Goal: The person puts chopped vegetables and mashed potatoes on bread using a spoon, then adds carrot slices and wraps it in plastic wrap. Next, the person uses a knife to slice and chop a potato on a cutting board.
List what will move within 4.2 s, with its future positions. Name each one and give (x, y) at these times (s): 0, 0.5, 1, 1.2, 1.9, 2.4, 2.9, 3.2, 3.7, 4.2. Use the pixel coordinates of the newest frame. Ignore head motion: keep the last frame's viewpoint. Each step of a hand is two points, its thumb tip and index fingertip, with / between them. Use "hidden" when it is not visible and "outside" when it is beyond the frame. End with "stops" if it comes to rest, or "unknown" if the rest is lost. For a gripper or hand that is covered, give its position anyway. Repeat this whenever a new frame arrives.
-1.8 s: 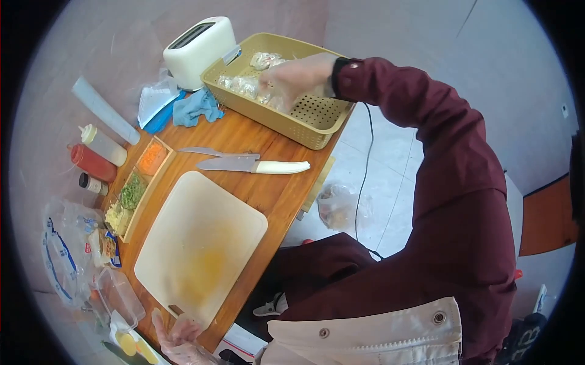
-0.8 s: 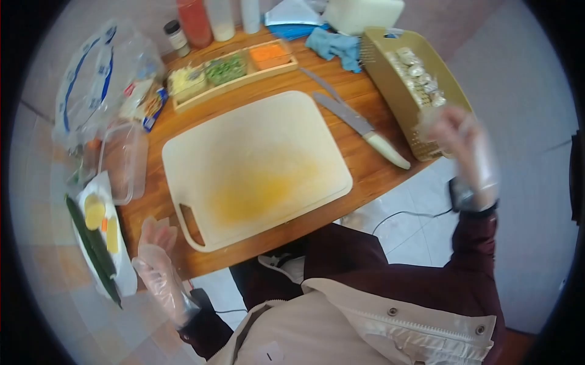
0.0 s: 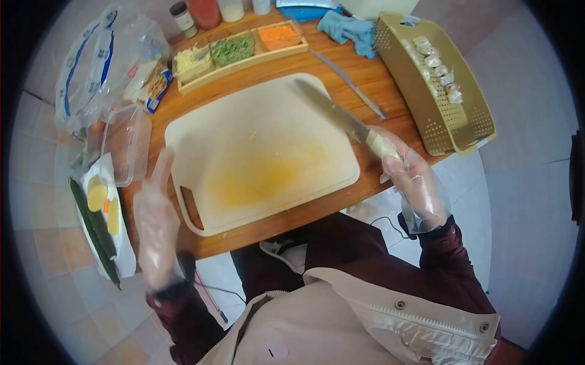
white-handled kitchen knife: (355, 127) (300, 180) (296, 152) (293, 156) (301, 133) (326, 143) (317, 156) (296, 157) (256, 171) (241, 59)
left hand: (135, 183)/(164, 153) (169, 110)/(196, 102) (162, 113)/(212, 110) (170, 121)/(214, 113) (183, 128)/(231, 113) unknown
right hand: (389, 162)/(382, 129) (358, 184)/(324, 170) (353, 170)/(313, 154) (354, 166)/(317, 148) (355, 144)/(324, 128) (368, 170)/(354, 146) (348, 194)/(341, 157) (318, 202)/(315, 154) (284, 209)/(280, 167) (261, 85)/(251, 78)

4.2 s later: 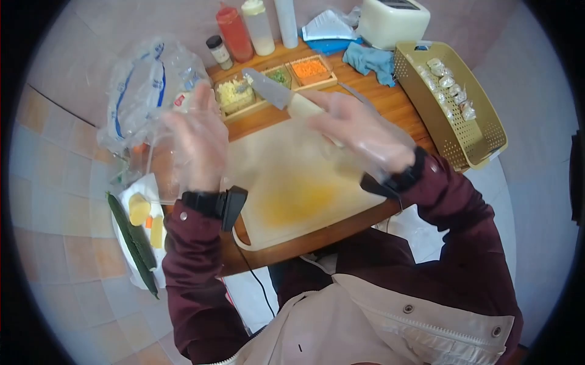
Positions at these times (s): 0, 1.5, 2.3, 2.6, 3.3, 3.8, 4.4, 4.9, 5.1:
white-handled kitchen knife: (287, 99) (272, 88) (371, 132) (372, 127) (377, 124) stops
left hand: (170, 114)/(214, 85) (241, 84)/(250, 65) (178, 78)/(221, 66) (180, 83)/(216, 70) (208, 74)/(216, 76) (204, 81)/(218, 64) (167, 298)/(190, 310) (163, 238)/(151, 240) (170, 229)/(156, 234)
right hand: (311, 125)/(299, 117) (322, 90)/(275, 66) (412, 174)/(405, 141) (411, 175)/(406, 143) (229, 87)/(221, 73) (242, 103)/(250, 101) (491, 215)/(480, 213) (466, 203)/(454, 189) (459, 199)/(453, 183)

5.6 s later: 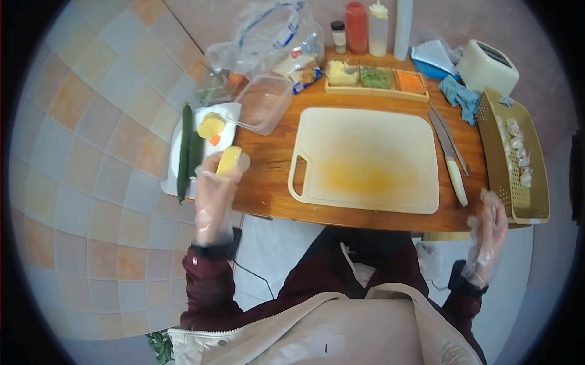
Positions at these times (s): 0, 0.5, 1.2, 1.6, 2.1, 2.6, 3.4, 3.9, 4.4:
white-handled kitchen knife: (450, 156) (450, 160) (458, 165) (510, 157) (471, 171) (470, 179) (398, 193) (375, 182) (380, 180)
peeled potato chunk: (229, 162) (335, 155) (351, 171) (345, 160) (365, 133) (356, 142) (376, 172) (376, 180) (380, 185)
left hand: (239, 165)/(229, 153) (340, 163)/(340, 152) (339, 184)/(338, 163) (335, 171)/(331, 161) (346, 147)/(347, 119) (350, 150)/(344, 138) (357, 193)/(366, 160) (366, 207)/(369, 171) (360, 192)/(373, 169)
right hand: (487, 209)/(487, 194) (467, 174)/(472, 163) (460, 184)/(464, 171) (479, 173)/(475, 169) (463, 177)/(456, 180) (460, 192)/(457, 184) (422, 208)/(424, 178) (418, 209)/(413, 177) (418, 203)/(413, 174)

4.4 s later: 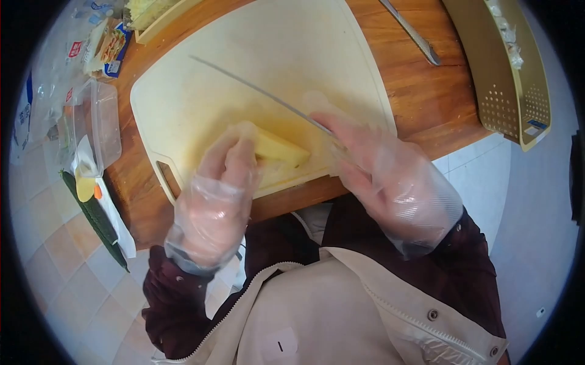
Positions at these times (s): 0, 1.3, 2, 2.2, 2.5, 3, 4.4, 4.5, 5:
white-handled kitchen knife: (285, 106) (325, 63) (162, 91) (140, 102) (176, 118) (214, 12) (122, 229) (127, 225) (338, 140)
left hand: (250, 175)/(246, 136) (187, 192)/(169, 82) (259, 216)/(222, 180) (289, 222)/(243, 169) (257, 214)/(193, 140) (139, 350)/(201, 137) (273, 229)/(213, 165) (248, 209)/(213, 173) (205, 209)/(208, 207)
right hand: (354, 169)/(326, 114) (328, 152)/(321, 108) (217, 267)/(216, 189) (238, 290)/(243, 207) (214, 226)/(231, 166) (199, 203)/(209, 163) (199, 270)/(238, 217) (202, 258)/(229, 215) (375, 206)/(366, 144)

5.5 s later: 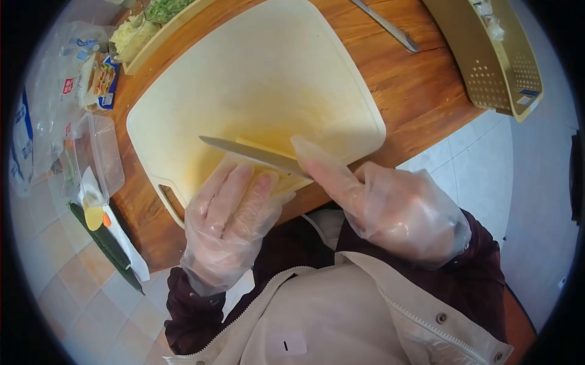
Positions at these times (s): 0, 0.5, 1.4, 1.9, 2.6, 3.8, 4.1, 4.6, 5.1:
white-handled kitchen knife: (274, 162) (274, 170) (295, 175) (291, 174) (295, 173) (294, 164) (292, 161) (318, 167) (337, 171)
peeled potato chunk: (265, 161) (263, 149) (268, 150) (274, 153) (272, 153) (269, 155) (272, 154) (268, 155) (266, 156)
left hand: (264, 201)/(271, 178) (257, 192)/(265, 166) (258, 197)/(267, 162) (255, 197)/(269, 165) (252, 198)/(268, 163) (244, 207)/(270, 156) (248, 205)/(270, 156) (264, 201)/(256, 164) (257, 201)/(262, 167)
right hand: (364, 199)/(308, 160) (367, 200)/(313, 162) (349, 200)/(360, 178) (341, 202)/(353, 176) (349, 199)/(359, 174) (337, 194)/(351, 182) (346, 189)/(354, 181) (382, 196)/(387, 190) (401, 203)/(413, 202)

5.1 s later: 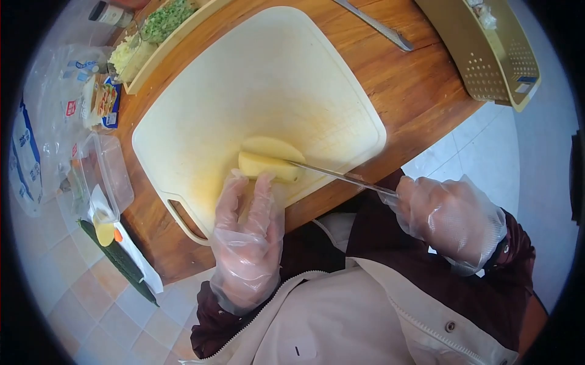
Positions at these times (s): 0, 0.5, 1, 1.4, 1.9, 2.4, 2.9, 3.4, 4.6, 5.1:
white-handled kitchen knife: (340, 176) (300, 177) (290, 176) (292, 178) (289, 179) (288, 169) (303, 172) (357, 179) (292, 179) (288, 179)
left hand: (264, 211)/(266, 177) (261, 211)/(262, 176) (254, 210)/(263, 177) (252, 209)/(264, 176) (249, 210)/(265, 174) (247, 209)/(263, 177) (251, 209)/(262, 176) (256, 207)/(263, 179) stops
right hand: (405, 204)/(418, 202) (362, 206)/(368, 194) (347, 201)/(358, 194) (354, 204)/(361, 194) (353, 196)/(361, 183) (344, 186)/(352, 187) (361, 190)/(367, 188) (408, 215)/(421, 210) (353, 201)/(364, 195) (352, 200)/(364, 195)

